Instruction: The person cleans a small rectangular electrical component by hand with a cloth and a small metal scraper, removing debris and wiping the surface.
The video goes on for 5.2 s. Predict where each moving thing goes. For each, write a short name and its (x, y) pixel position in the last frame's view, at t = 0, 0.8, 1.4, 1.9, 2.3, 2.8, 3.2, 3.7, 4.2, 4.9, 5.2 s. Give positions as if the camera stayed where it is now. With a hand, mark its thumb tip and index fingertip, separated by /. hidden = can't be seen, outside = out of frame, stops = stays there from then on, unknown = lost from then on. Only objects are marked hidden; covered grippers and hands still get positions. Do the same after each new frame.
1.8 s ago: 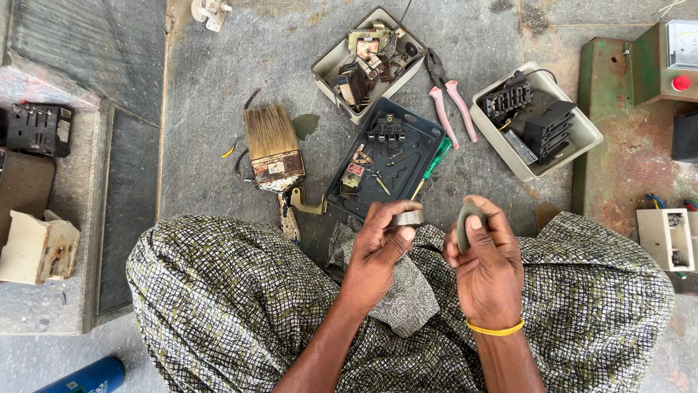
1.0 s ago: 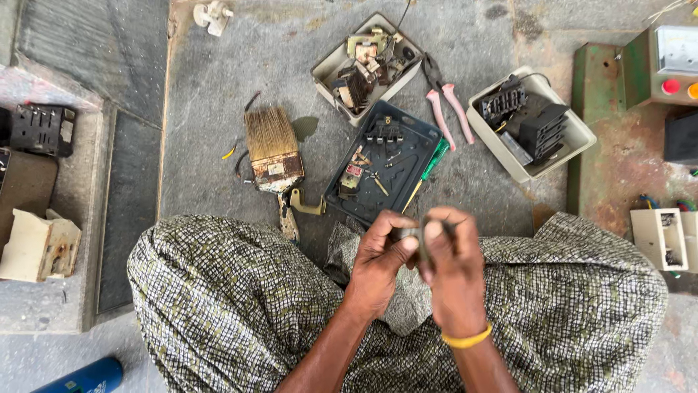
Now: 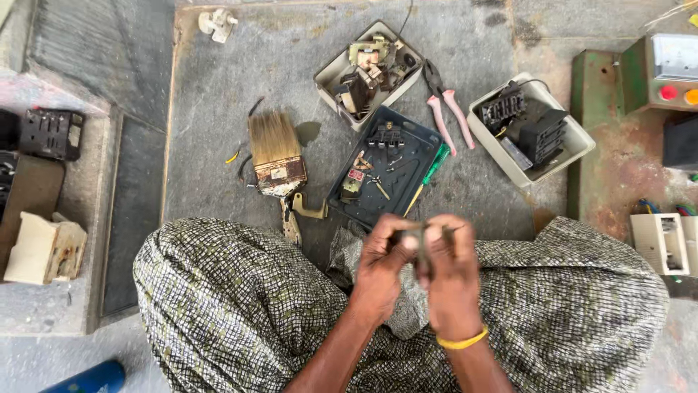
right hand: (436, 227)/(430, 226) (449, 224)/(434, 229) (439, 218)/(430, 221) (435, 236)/(438, 230) (441, 226)/(449, 223) (436, 236)/(446, 237) (444, 231)/(452, 227) (447, 224)/(451, 225) (435, 234)/(443, 234) stops

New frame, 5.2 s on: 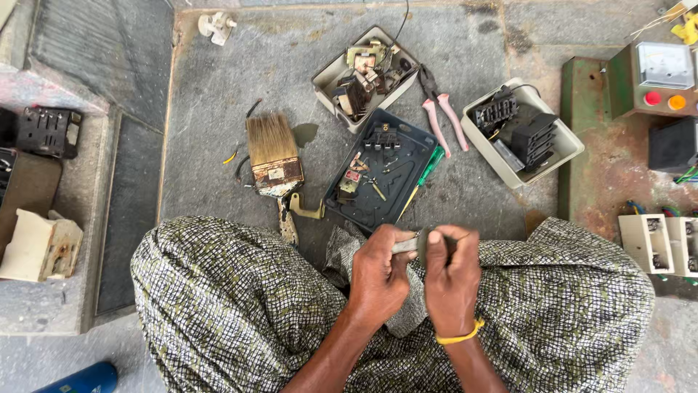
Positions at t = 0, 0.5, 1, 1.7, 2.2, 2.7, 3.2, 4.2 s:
folded gray-green abrasive cloth: (426, 245) (424, 247) (437, 246) (440, 239) (425, 242) (430, 240) stops
left hand: (404, 249)/(410, 238) (400, 247)/(407, 235) (411, 245)/(411, 237) (385, 226)/(387, 223) (382, 226)/(381, 223) (390, 229)/(384, 225) stops
right hand: (435, 236)/(442, 236) (430, 242)/(436, 240) (422, 245)/(421, 235) (433, 238)/(435, 222) (419, 239)/(432, 235) (424, 235)/(433, 228) stops

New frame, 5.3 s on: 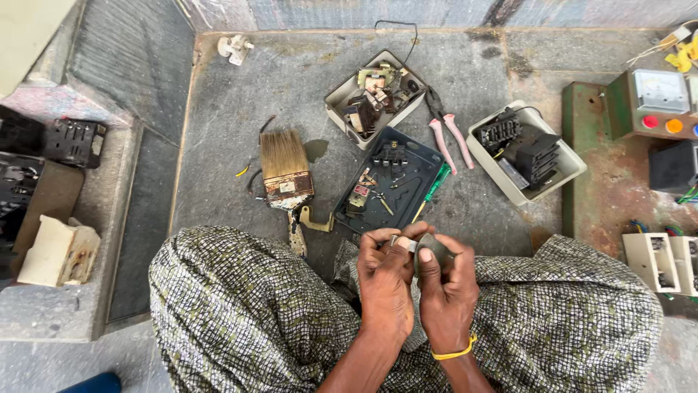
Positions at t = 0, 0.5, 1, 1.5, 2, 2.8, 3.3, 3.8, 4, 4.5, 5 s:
small rectangular metal component: (410, 245) (411, 243) (408, 243) (414, 248) (411, 245) (413, 242) (414, 246) (425, 248) (435, 251) (402, 264) (400, 266)
folded gray-green abrasive cloth: (432, 250) (430, 252) (428, 251) (444, 249) (433, 246) (440, 252) (442, 250) (467, 249) (445, 249) (442, 252) (417, 292)
left hand: (406, 239)/(396, 234) (404, 238)/(395, 234) (403, 239)/(394, 235) (407, 243)/(397, 235) (406, 241)/(398, 233) (403, 235)/(394, 231) (404, 238)/(395, 235) (404, 238)/(401, 232) (413, 241)/(421, 236) (396, 242)/(402, 256) (366, 228)/(384, 264)
right hand: (425, 253)/(435, 240) (425, 254)/(435, 242) (423, 253)/(436, 241) (440, 248)/(449, 240) (428, 248)/(439, 238) (438, 252)/(451, 242) (441, 251)/(452, 243) (470, 246)/(472, 237) (455, 251)/(448, 235) (441, 252)/(444, 241) (415, 293)/(416, 278)

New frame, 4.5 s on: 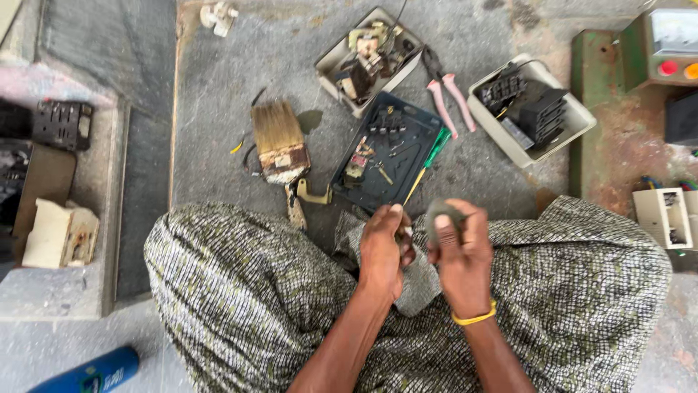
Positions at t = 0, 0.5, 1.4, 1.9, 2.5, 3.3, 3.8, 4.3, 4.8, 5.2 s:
small rectangular metal component: (402, 233) (400, 234) (402, 236) (403, 233) (403, 234) (408, 253) (403, 239) (429, 238) (410, 234) (410, 231)
folded gray-green abrasive cloth: (442, 217) (416, 259) (409, 262) (411, 259) (416, 250) (418, 238) (414, 255) (452, 228) (427, 241) (424, 230)
left hand: (396, 211)/(401, 224) (364, 197)/(383, 233) (369, 197)/(383, 232) (371, 199)/(386, 235) (380, 204)/(393, 239) (389, 207)/(399, 235) (374, 199)/(390, 236) (437, 249)/(433, 246) (421, 239)/(420, 238) (408, 239)/(418, 237)
right hand: (441, 218)/(444, 207) (414, 260)/(416, 245) (402, 261)/(416, 243) (405, 259)/(419, 243) (415, 251)/(424, 238) (421, 242)/(425, 231) (398, 267)/(405, 248) (446, 234)/(445, 216) (429, 239)/(426, 225) (425, 229)/(420, 218)

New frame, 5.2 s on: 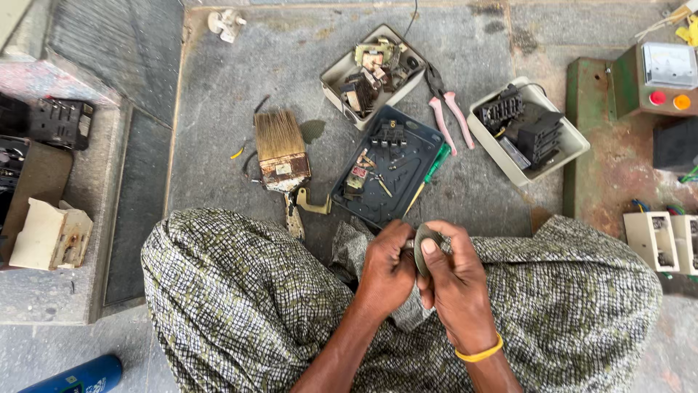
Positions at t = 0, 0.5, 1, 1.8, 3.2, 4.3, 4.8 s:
left hand: (407, 253)/(418, 251) (411, 256)/(419, 251) (411, 251)/(425, 245) (404, 251)/(409, 244) (407, 251)/(412, 241) (407, 250)/(414, 235) (406, 245)/(405, 238)

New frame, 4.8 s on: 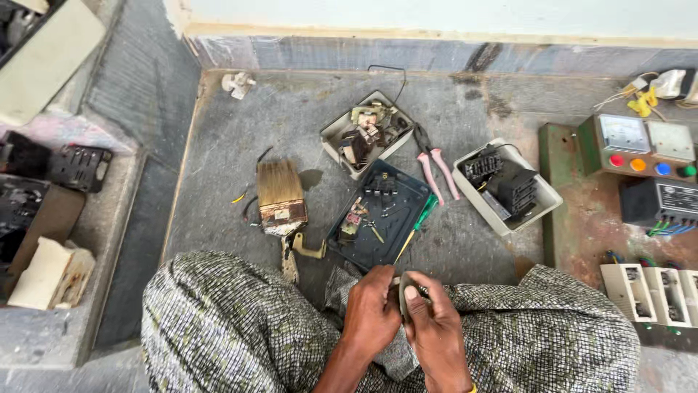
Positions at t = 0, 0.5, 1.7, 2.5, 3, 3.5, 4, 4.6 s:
small rectangular metal component: (395, 282) (393, 278) (390, 270) (385, 252) (385, 239) (386, 245) (388, 250) (384, 255)
folded gray-green abrasive cloth: (407, 294) (406, 292) (401, 282) (397, 261) (400, 256) (398, 253) (431, 244) (401, 263)
left hand: (395, 290)/(394, 284) (393, 287)/(391, 284) (393, 279)/(389, 282) (385, 261)/(386, 256) (385, 247)/(381, 242) (388, 254)/(392, 240) (406, 257)/(391, 262) (384, 263)/(385, 257)
right hand: (408, 287)/(402, 274) (405, 287)/(399, 277) (405, 280)/(399, 266) (401, 259)/(395, 243) (402, 250)/(395, 236) (400, 248)/(397, 233) (444, 235)/(438, 218) (404, 257)/(399, 244)

